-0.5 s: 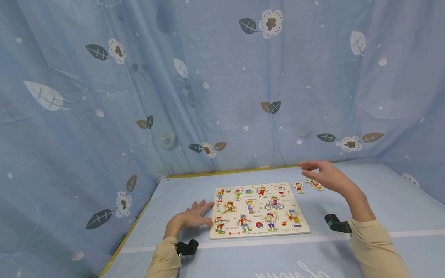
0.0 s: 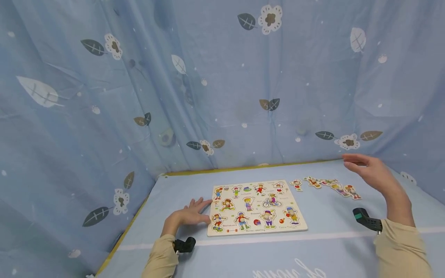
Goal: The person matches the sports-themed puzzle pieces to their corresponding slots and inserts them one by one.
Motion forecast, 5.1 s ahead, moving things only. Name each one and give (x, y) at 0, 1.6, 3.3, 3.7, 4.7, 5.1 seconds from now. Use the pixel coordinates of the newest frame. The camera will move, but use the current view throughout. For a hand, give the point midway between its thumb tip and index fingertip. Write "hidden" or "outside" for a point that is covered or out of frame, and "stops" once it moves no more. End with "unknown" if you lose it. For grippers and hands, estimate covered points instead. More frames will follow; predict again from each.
basketball player puzzle piece: (353, 192) (353, 192) (351, 189) (351, 188) (344, 184) (340, 180)
right hand: (342, 160) (353, 191) (354, 191) (356, 190) (348, 187) (341, 183)

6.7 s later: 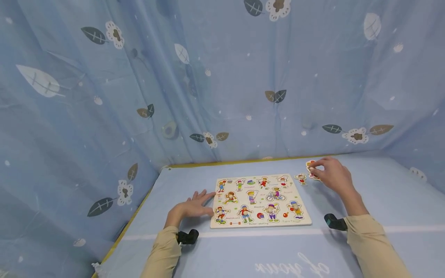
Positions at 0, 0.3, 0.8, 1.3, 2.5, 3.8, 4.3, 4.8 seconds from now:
basketball player puzzle piece: (312, 168) (296, 171) (263, 166) (234, 171) (221, 185) stops
right hand: (310, 170) (292, 171) (260, 166) (230, 173) (224, 188) (218, 191) (213, 185) (218, 187)

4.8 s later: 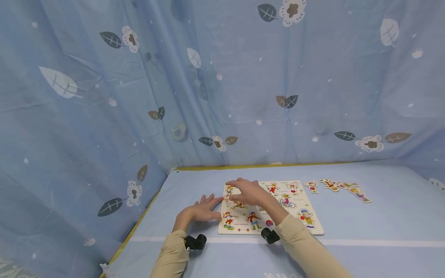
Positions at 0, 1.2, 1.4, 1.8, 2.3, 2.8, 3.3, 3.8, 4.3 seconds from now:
right hand: (226, 192) (250, 192) (252, 193) (260, 184) (271, 171) (286, 162) (306, 153) (327, 151) (343, 159)

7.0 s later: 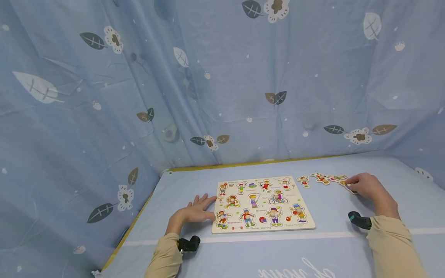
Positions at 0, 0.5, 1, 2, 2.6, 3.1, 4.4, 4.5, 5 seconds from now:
purple-clothed child puzzle piece: hidden hidden hidden (337, 169) (325, 165) (319, 163) (290, 167) (286, 167) (266, 185)

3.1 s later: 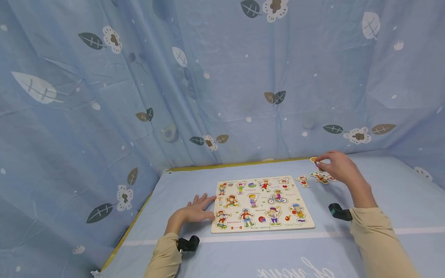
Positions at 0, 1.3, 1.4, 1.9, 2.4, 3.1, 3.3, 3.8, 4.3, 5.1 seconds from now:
purple-clothed child puzzle piece: (318, 163) (289, 166) (285, 167) (265, 184) (259, 189) (254, 200) stops
right hand: (316, 165) (286, 168) (283, 170) (262, 187) (254, 190) (253, 206) (253, 206) (251, 204) stops

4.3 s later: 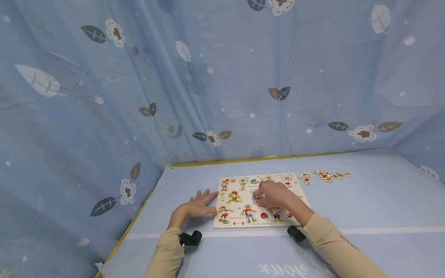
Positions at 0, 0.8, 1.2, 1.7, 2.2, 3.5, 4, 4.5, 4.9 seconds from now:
right hand: (253, 199) (253, 199) (253, 198) (252, 199) (253, 199) (288, 157) (298, 156) (304, 164) (303, 169)

